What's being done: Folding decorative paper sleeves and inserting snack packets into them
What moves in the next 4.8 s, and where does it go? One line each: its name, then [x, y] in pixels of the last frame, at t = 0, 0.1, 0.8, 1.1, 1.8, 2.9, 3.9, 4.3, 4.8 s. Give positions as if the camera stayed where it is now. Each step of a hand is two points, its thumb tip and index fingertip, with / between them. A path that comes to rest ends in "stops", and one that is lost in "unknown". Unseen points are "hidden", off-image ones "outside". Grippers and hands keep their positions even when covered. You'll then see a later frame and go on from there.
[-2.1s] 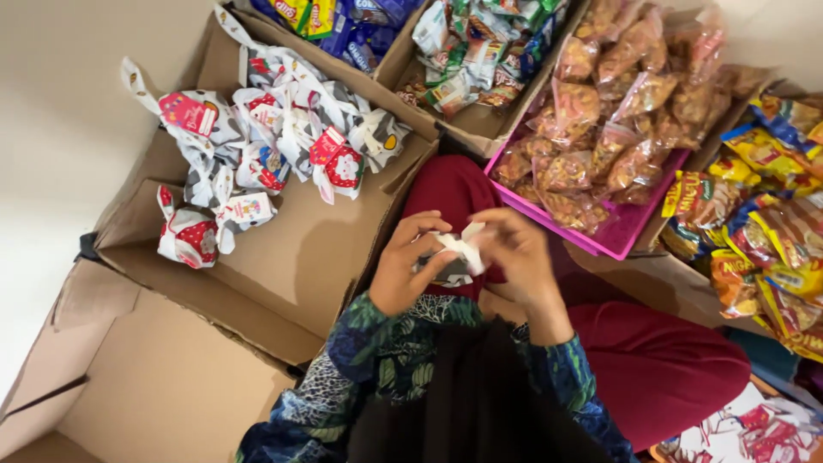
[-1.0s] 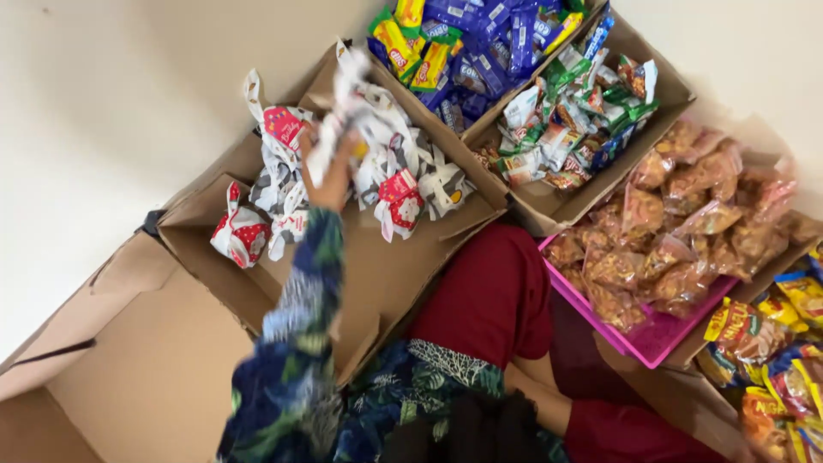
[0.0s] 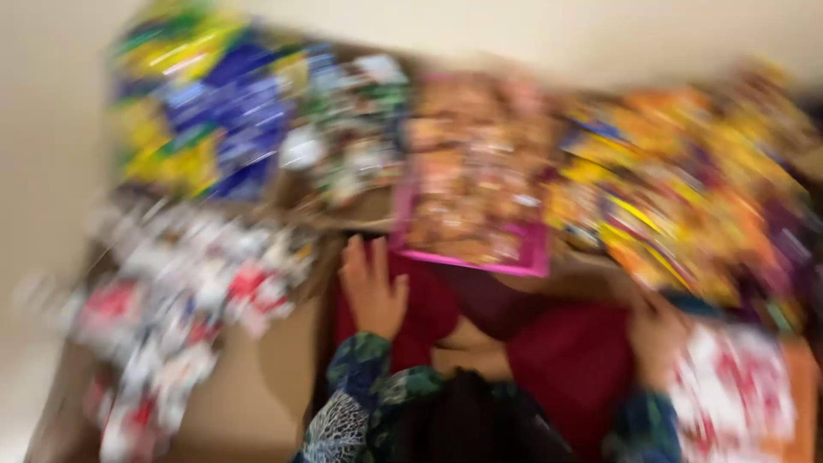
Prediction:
penguin-print gift bag: hidden hidden outside outside [687, 316] [560, 306] [381, 282] [386, 274] [381, 265]
left hand: [401, 282]/[381, 247] [412, 293]/[403, 261] [407, 267]/[404, 248] [406, 273]/[397, 253] [643, 383]/[652, 347] [518, 310]/[540, 287] [377, 320]/[374, 318] [380, 314]/[376, 308] [367, 308]/[383, 294]
right hand: [638, 301]/[637, 296] [637, 316]/[631, 303] outside outside [679, 350]/[668, 342] [562, 329]/[567, 311] [400, 323]/[405, 316] [407, 309]/[414, 299] [418, 288]/[412, 290]

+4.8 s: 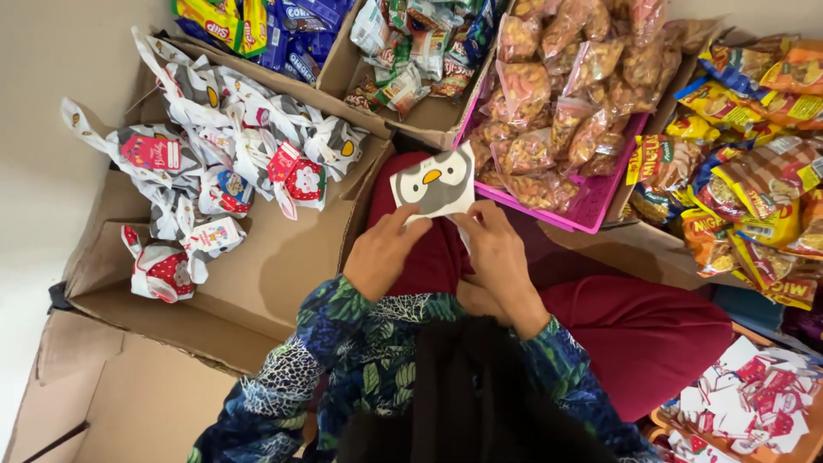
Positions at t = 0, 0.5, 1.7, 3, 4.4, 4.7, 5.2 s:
penguin-print gift bag: [433, 188] [435, 207] [448, 204] [475, 240] [469, 236] [470, 214] [469, 221]
clear packet of brown snacks: [540, 193] [540, 193] [540, 193] [540, 193] [540, 193] [529, 189] [566, 189]
left hand: [407, 231]/[427, 220] [424, 240]/[455, 225] [441, 243]/[446, 221] [456, 239]/[462, 237] [455, 245]/[473, 239] [432, 226]/[452, 206] [436, 240]/[455, 211]
right hand: [466, 222]/[459, 223] [463, 230]/[467, 232] [482, 223]/[477, 208] [514, 225]/[512, 216] [505, 239]/[500, 234] [534, 205]/[539, 179] [573, 207]/[583, 199]

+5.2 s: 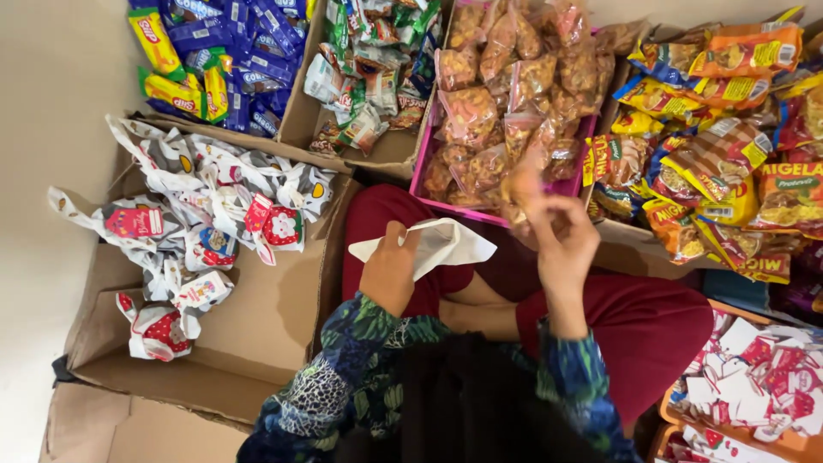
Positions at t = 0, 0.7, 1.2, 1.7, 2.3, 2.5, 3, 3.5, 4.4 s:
penguin-print gift bag: [431, 244] [399, 256] [405, 265] [400, 266] [398, 248] [376, 237] [330, 190] [362, 200] [377, 248]
clear packet of brown snacks: [525, 199] [399, 259] [405, 263] [399, 259] [384, 246] [378, 242] [324, 196] [358, 205] hidden
small white, green and orange snack packet: [360, 129] [360, 129] [360, 129] [360, 129] [360, 129] [360, 129] [360, 129] [392, 110] [376, 243]
left hand: [404, 266]/[418, 236] [404, 278]/[395, 233] [397, 281]/[409, 238] [386, 267]/[389, 236] [387, 265]/[392, 240] [359, 253]/[357, 228] [306, 209]/[293, 181] [341, 218]/[334, 183] [361, 270]/[367, 231]
right hand: [527, 217]/[533, 208] [412, 271]/[411, 271] [421, 263]/[420, 257] [396, 280]/[383, 265] [409, 268]/[398, 256] [417, 236]/[392, 231] [376, 143]/[366, 143] [393, 141]/[398, 133] [375, 265]/[368, 259]

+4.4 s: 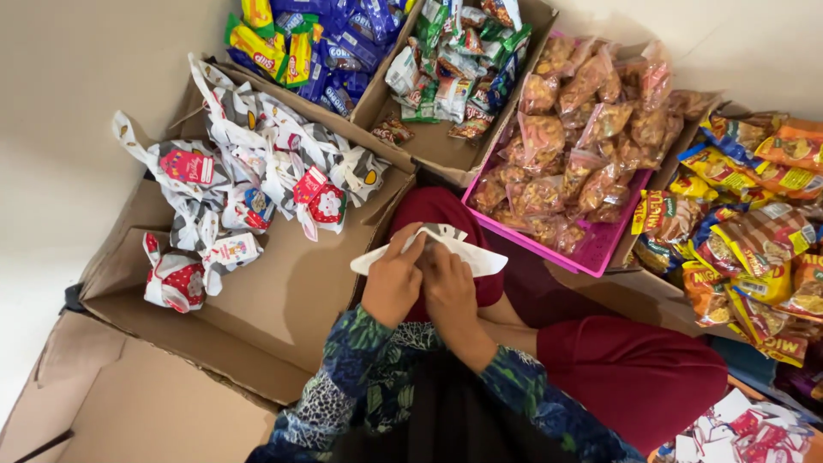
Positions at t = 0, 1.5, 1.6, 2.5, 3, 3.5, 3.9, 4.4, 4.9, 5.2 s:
penguin-print gift bag: [431, 251] [380, 117] [382, 119] [413, 248] [422, 262] [417, 248] [433, 242] [440, 243] [538, 330] [540, 388]
small white, green and orange snack packet: [431, 246] [386, 123] [388, 126] hidden hidden hidden hidden hidden hidden hidden
yellow and green Siip snack bar: [298, 58] [289, 47] [292, 47] [439, 258] [433, 273] [433, 257] [433, 240] hidden hidden hidden
left hand: [410, 269]/[425, 232] [298, 86]/[306, 76] [299, 89]/[308, 79] [398, 237]/[391, 231] [415, 267]/[419, 259] [429, 270]/[429, 256] [425, 254]/[429, 209] [436, 249]/[442, 225] [547, 324]/[522, 319] [553, 363]/[547, 374]
right hand: [425, 268]/[419, 260] [402, 119]/[398, 102] [404, 121]/[401, 106] [444, 270]/[448, 260] [444, 276]/[444, 266] [427, 251]/[427, 241] [444, 248]/[442, 216] [448, 254]/[438, 253] [575, 255]/[576, 246] [695, 363]/[701, 354]

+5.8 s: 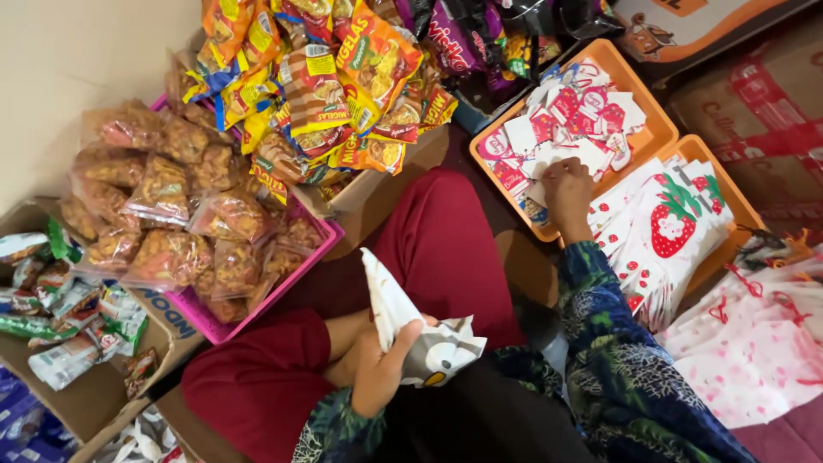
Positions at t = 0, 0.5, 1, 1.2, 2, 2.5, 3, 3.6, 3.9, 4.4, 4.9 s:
penguin-print gift bag: [431, 347] [375, 373] [267, 433] [267, 443] [277, 452] outside outside outside outside outside outside
gift tag with red loop: [556, 174] [429, 267] [271, 365] [256, 358] [283, 351] [296, 413] [259, 444] [287, 423] hidden hidden hidden
left hand: [417, 322]/[433, 323] [378, 347]/[361, 288] [281, 401]/[290, 423] [273, 409]/[285, 427] [272, 428]/[279, 412] [232, 437]/[244, 426] [250, 455]/[242, 430] [267, 442]/[268, 451] [233, 452]/[253, 433] [254, 450]/[220, 437] outside
right hand: [542, 180]/[546, 172] [440, 260]/[438, 259] [270, 341]/[270, 356] [256, 342]/[262, 352] [270, 346]/[254, 340] [266, 405]/[246, 401] [249, 451]/[240, 454] [259, 414]/[252, 418] [233, 433]/[221, 446] [225, 436]/[220, 430] [241, 446]/[238, 462]

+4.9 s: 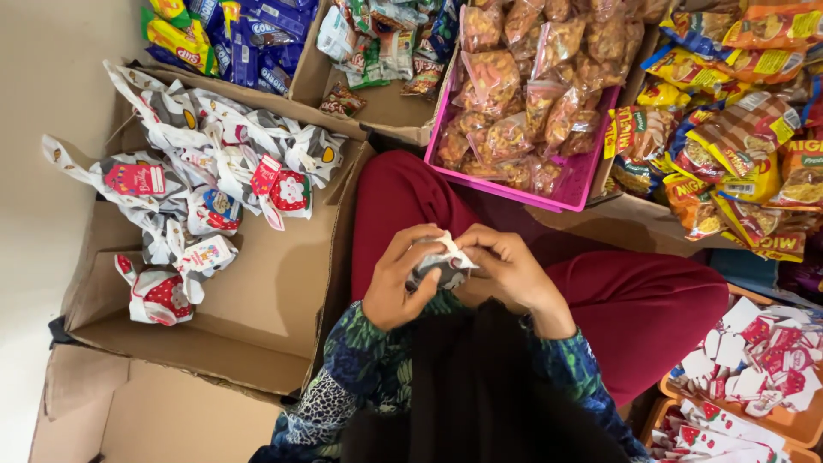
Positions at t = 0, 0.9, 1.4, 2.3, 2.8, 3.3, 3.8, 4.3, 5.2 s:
penguin-print gift bag: [441, 266] [435, 225] [234, 154] [221, 112] stops
strawberry-print gift bag: outside outside outside outside outside outside outside [670, 241] [465, 191]
left hand: [443, 264]/[443, 255] [426, 244]/[423, 206] [227, 172]/[196, 169] [422, 188]/[388, 144] [429, 196]/[405, 160] [429, 198]/[405, 161] [588, 263]/[600, 243] [644, 256]/[661, 254] [435, 209]/[437, 205]
right hand: [460, 251]/[448, 258] [471, 208]/[469, 195] [677, 239]/[674, 231] [710, 264]/[713, 256] [779, 438]/[797, 433] [710, 453]/[707, 453] outside [684, 258]/[683, 249] [501, 205]/[490, 202]

